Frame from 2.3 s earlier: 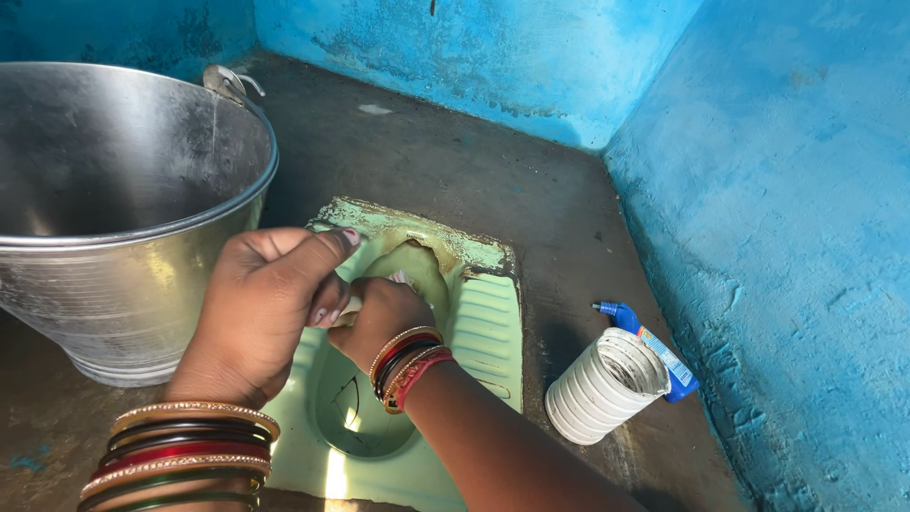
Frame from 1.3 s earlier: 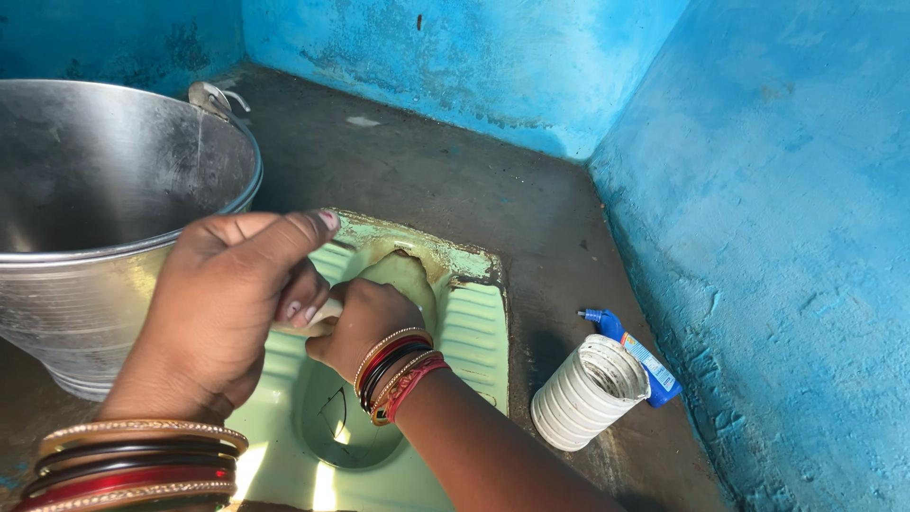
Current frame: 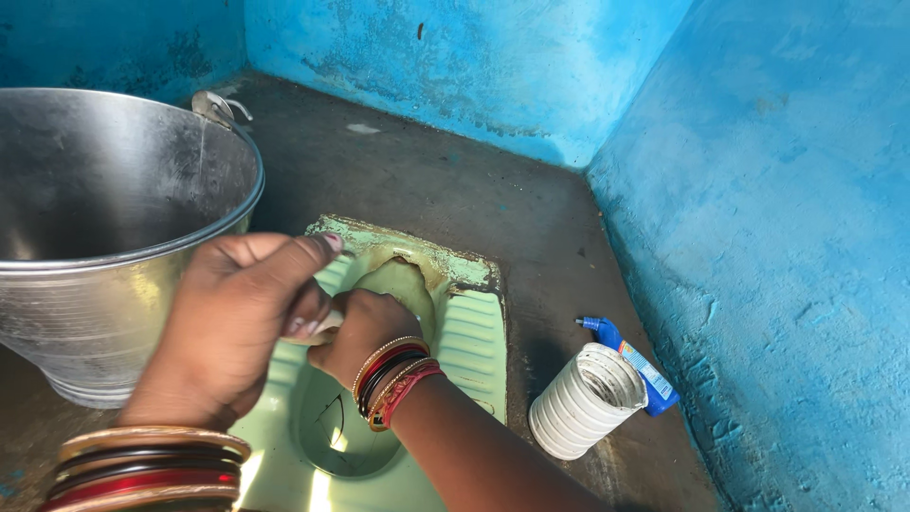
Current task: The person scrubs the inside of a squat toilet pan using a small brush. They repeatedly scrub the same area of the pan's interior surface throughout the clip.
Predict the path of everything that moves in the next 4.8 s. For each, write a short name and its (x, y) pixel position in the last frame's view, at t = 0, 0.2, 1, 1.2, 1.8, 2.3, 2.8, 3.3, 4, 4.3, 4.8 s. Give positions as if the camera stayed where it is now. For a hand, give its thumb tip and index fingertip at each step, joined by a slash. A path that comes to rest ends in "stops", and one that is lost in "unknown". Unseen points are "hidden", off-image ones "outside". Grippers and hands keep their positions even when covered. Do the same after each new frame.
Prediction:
left hand: (328, 238)/(315, 296) (308, 231)/(287, 289) (321, 235)/(300, 293) (335, 251)/(319, 305) (346, 251)/(330, 310) (324, 234)/(304, 296) (301, 223)/(279, 283) (350, 257)/(337, 314) (346, 259)/(330, 316) (299, 230)/(277, 291) (323, 239)/(308, 295)

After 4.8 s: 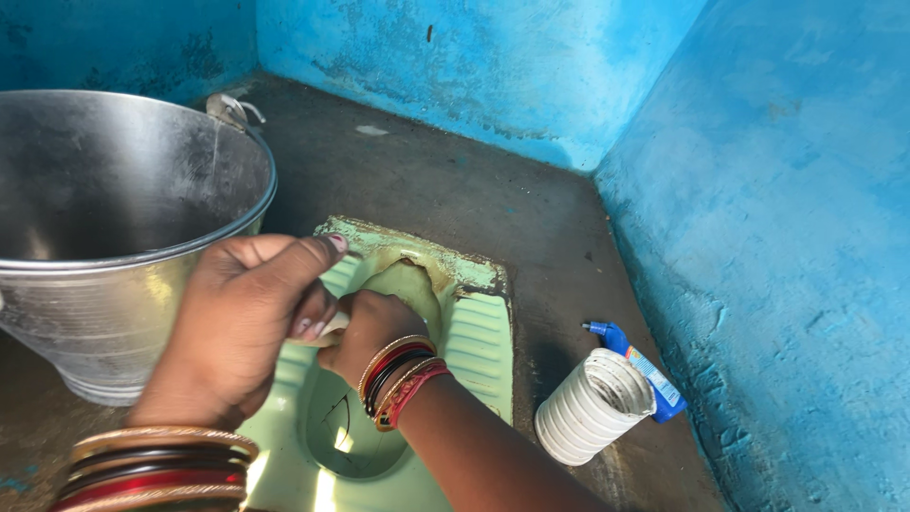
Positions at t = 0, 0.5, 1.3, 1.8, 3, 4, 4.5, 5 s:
white-handled toilet brush: (336, 323) (339, 323) (338, 320) (391, 292) (339, 321) stops
left hand: (334, 241)/(319, 297) (334, 248)/(320, 299) (334, 245)/(314, 304) (381, 274)/(375, 320) (339, 247)/(325, 303) (326, 237)/(306, 293) (344, 249)/(328, 306) (338, 237)/(318, 296)

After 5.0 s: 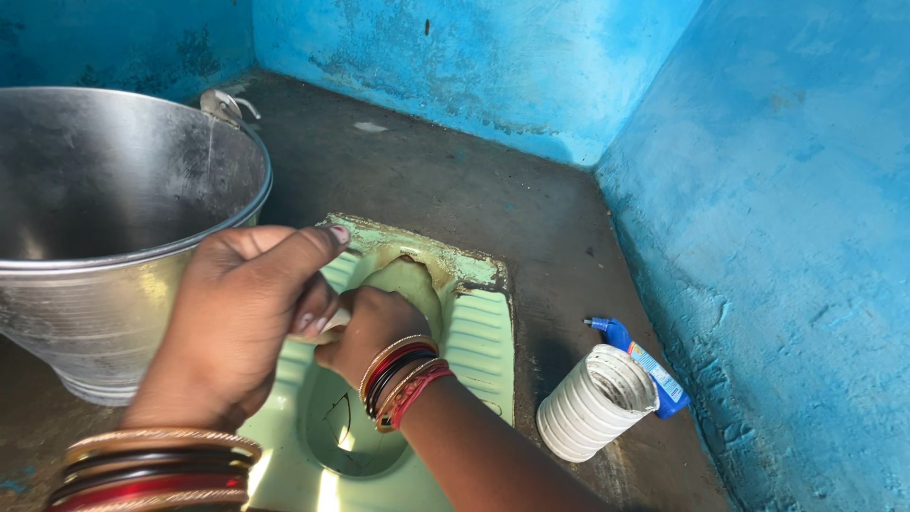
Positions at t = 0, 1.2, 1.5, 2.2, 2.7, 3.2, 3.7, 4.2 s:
left hand: (335, 235)/(315, 295) (331, 239)/(312, 297) (352, 250)/(339, 304) (347, 243)/(329, 303) (337, 244)/(321, 304) (345, 248)/(328, 304) (328, 237)/(308, 299) (314, 228)/(289, 295)

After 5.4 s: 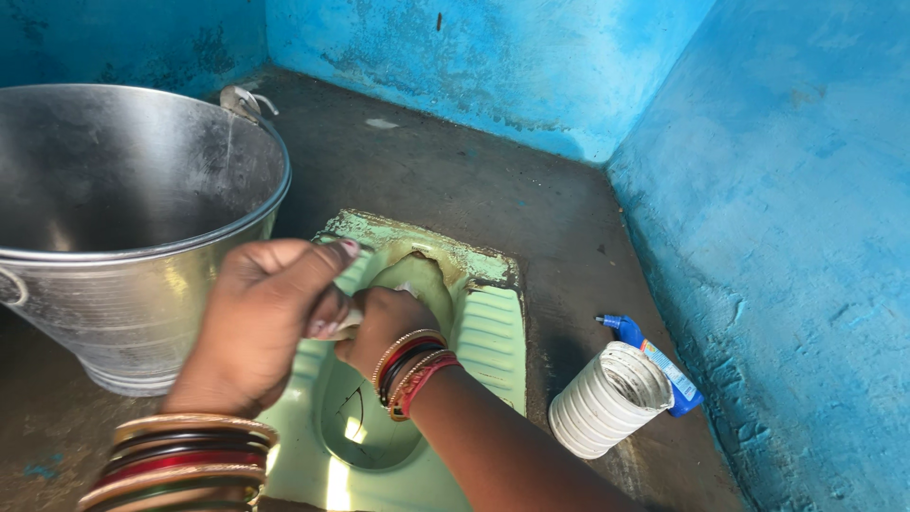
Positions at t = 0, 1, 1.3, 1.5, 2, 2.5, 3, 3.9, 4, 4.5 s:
white-handled toilet brush: (350, 319) (327, 315) (338, 319) (330, 316) (338, 321) (337, 314) (362, 302) (401, 284) (407, 281) (399, 278)
left hand: (344, 248)/(332, 301) (310, 225)/(289, 289) (328, 239)/(313, 295) (315, 226)/(303, 284) (329, 249)/(311, 309) (328, 235)/(311, 298) (416, 270)/(393, 329) (428, 290)/(407, 338) (433, 294)/(414, 341) (398, 277)/(380, 331)
right hand: (338, 347)/(352, 321) (323, 348)/(341, 326) (331, 348)/(348, 323) (326, 349)/(344, 327) (332, 346)/(347, 321) (329, 346)/(344, 322) (358, 326)/(367, 323) (366, 321)/(373, 316) (370, 312)/(373, 314) (351, 330)/(361, 324)

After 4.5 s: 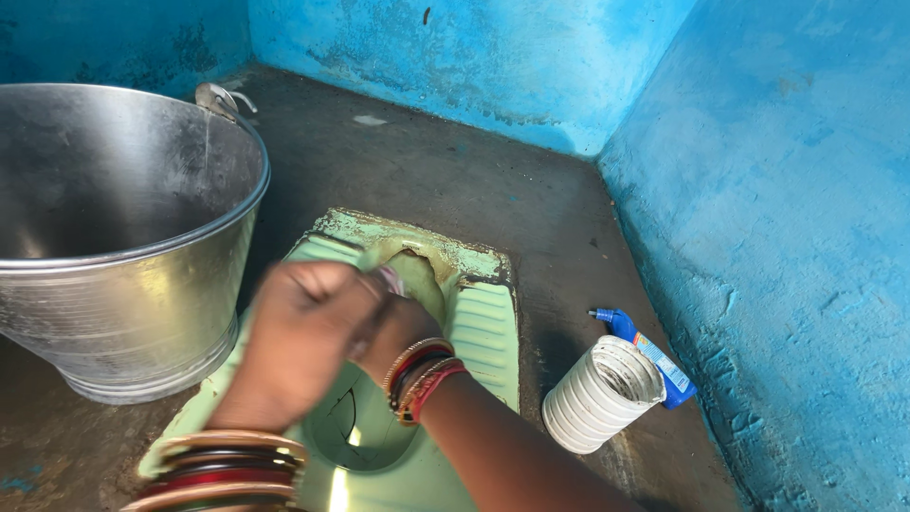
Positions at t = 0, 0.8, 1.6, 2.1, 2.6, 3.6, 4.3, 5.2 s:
white-handled toilet brush: (388, 279) (347, 323) (329, 315) (299, 312) (316, 314) stops
left hand: (385, 278)/(369, 335) (347, 265)/(329, 325) (320, 246)/(300, 309) (275, 221)/(257, 283) (305, 229)/(285, 295) (314, 234)/(298, 295) stops
right hand: (341, 333)/(351, 327) (314, 343)/(329, 327) (341, 334)/(330, 316) (292, 349)/(314, 322) (281, 356)/(315, 330) (308, 344)/(322, 323) stops

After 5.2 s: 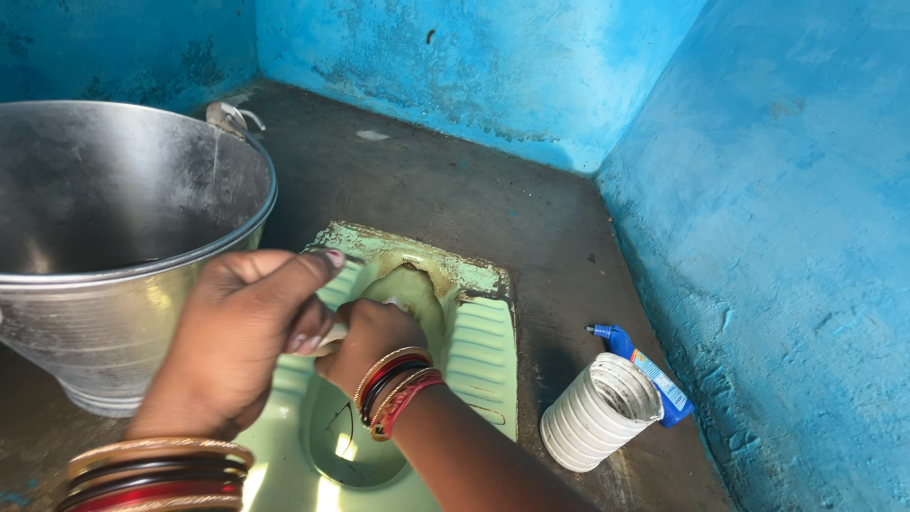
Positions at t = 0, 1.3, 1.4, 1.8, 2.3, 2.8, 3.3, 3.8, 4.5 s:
white-handled toilet brush: (334, 333) (345, 336) (340, 334) (326, 336) (297, 328) (328, 334) (331, 335) (318, 333) (332, 338)
left hand: (330, 258)/(316, 316) (344, 268)/(324, 327) (339, 262)/(321, 320) (315, 264)/(294, 324) (267, 234)/(251, 295) (315, 256)/(296, 316) (317, 261)/(299, 318) (301, 253)/(280, 314) (320, 271)/(293, 338)

